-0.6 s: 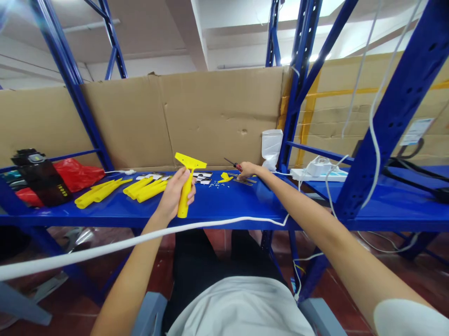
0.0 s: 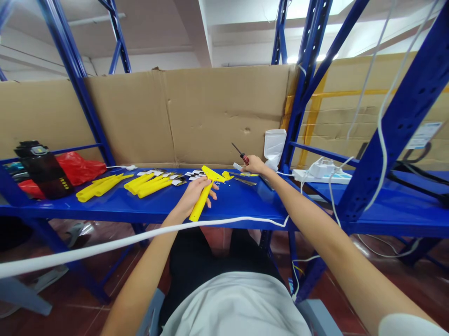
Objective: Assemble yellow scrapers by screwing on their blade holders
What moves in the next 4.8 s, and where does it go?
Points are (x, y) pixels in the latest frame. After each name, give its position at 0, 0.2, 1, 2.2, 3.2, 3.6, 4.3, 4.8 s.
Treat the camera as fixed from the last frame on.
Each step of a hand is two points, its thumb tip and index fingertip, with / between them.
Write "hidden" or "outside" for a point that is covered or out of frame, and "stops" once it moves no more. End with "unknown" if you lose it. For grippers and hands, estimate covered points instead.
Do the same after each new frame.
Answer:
red-handled screwdriver: (243, 157) (250, 145) (221, 159) (228, 169) (238, 147) (238, 148) (239, 148) (231, 152)
yellow scraper handle: (203, 196) (204, 197) (200, 203) (197, 200) (198, 204) stops
metal scraper blade: (238, 167) (238, 153) (210, 172) (203, 171) (210, 176) (213, 180) (215, 183) (211, 177)
yellow blade holder plate: hidden hidden hidden (227, 175) (227, 157) (229, 155) (224, 155) (211, 163)
left hand: (213, 180)/(212, 183) (214, 181)/(212, 183) (216, 177)/(213, 186) (205, 171)/(201, 183) (214, 175)/(209, 185) (218, 179)/(213, 188) (219, 181)/(213, 189) (216, 176)/(211, 186)
right hand: (238, 169)/(244, 167) (234, 157)/(245, 155) (213, 181)/(222, 172) (228, 180)/(229, 175) (229, 159)/(232, 156) (227, 156)/(231, 153) (226, 151)/(231, 153) (217, 161)/(223, 163)

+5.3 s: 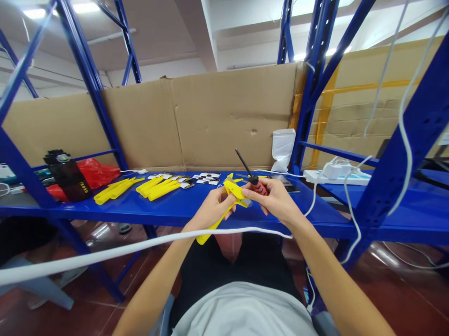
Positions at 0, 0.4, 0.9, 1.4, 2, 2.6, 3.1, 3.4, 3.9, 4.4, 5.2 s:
red-handled screwdriver: (253, 178) (256, 177) (254, 178) (255, 178) (257, 179) (258, 177) (259, 180) (257, 179) (261, 177) (264, 174) (257, 172)
yellow scraper handle: (216, 220) (218, 222) (220, 221) (221, 221) (222, 222) (222, 224) (224, 223) (224, 221) (227, 217) (227, 211) (209, 193)
metal scraper blade: (242, 197) (239, 187) (240, 185) (243, 187) (247, 196) (249, 196) (250, 197) (249, 195) (243, 186) (244, 181) (211, 163)
yellow blade holder plate: (234, 189) (236, 190) (235, 190) (238, 192) (242, 198) (244, 200) (244, 197) (243, 196) (240, 190) (242, 187) (209, 169)
left hand: (241, 192)/(235, 199) (244, 194)/(237, 200) (245, 193)/(237, 201) (247, 196)/(239, 207) (248, 203)/(241, 210) (250, 204)/(245, 209) (247, 199)/(245, 205) (247, 199)/(244, 205) (245, 193)/(244, 201) (250, 191)/(244, 205) (216, 172)/(216, 182)
right hand: (240, 192)/(243, 192) (240, 190)/(246, 192) (239, 192)/(247, 189) (240, 195)/(248, 191) (243, 193)/(250, 191) (243, 194)/(252, 192) (243, 195)/(254, 193) (242, 194)/(252, 192) (246, 190)/(252, 189) (247, 185)/(254, 185) (246, 176)/(253, 181)

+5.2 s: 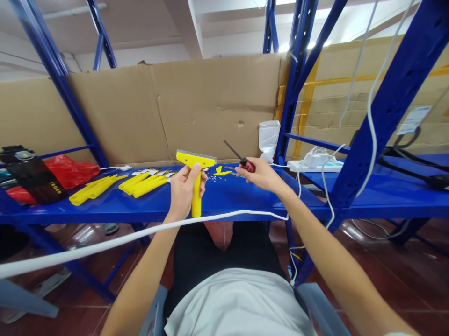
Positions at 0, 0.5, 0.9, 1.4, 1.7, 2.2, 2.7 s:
red-handled screwdriver: (243, 162) (227, 167) (224, 169) (222, 169) (229, 152) (221, 156) (220, 156)
yellow scraper handle: (196, 186) (199, 190) (201, 192) (202, 191) (201, 194) stops
metal scraper blade: (196, 155) (202, 162) (207, 163) (207, 164) (208, 165) hidden hidden
yellow blade holder plate: (195, 161) (202, 166) (206, 168) (206, 169) (207, 169) (205, 171) (202, 171)
left hand: (202, 164)/(203, 174) (206, 166)/(206, 177) (210, 168)/(210, 179) stops
right hand: (233, 167)/(240, 171) (223, 182)/(228, 174) (220, 181)/(224, 175) (219, 178)/(225, 172) (216, 163)/(227, 160) (208, 171)/(221, 166) (208, 174)/(220, 165)

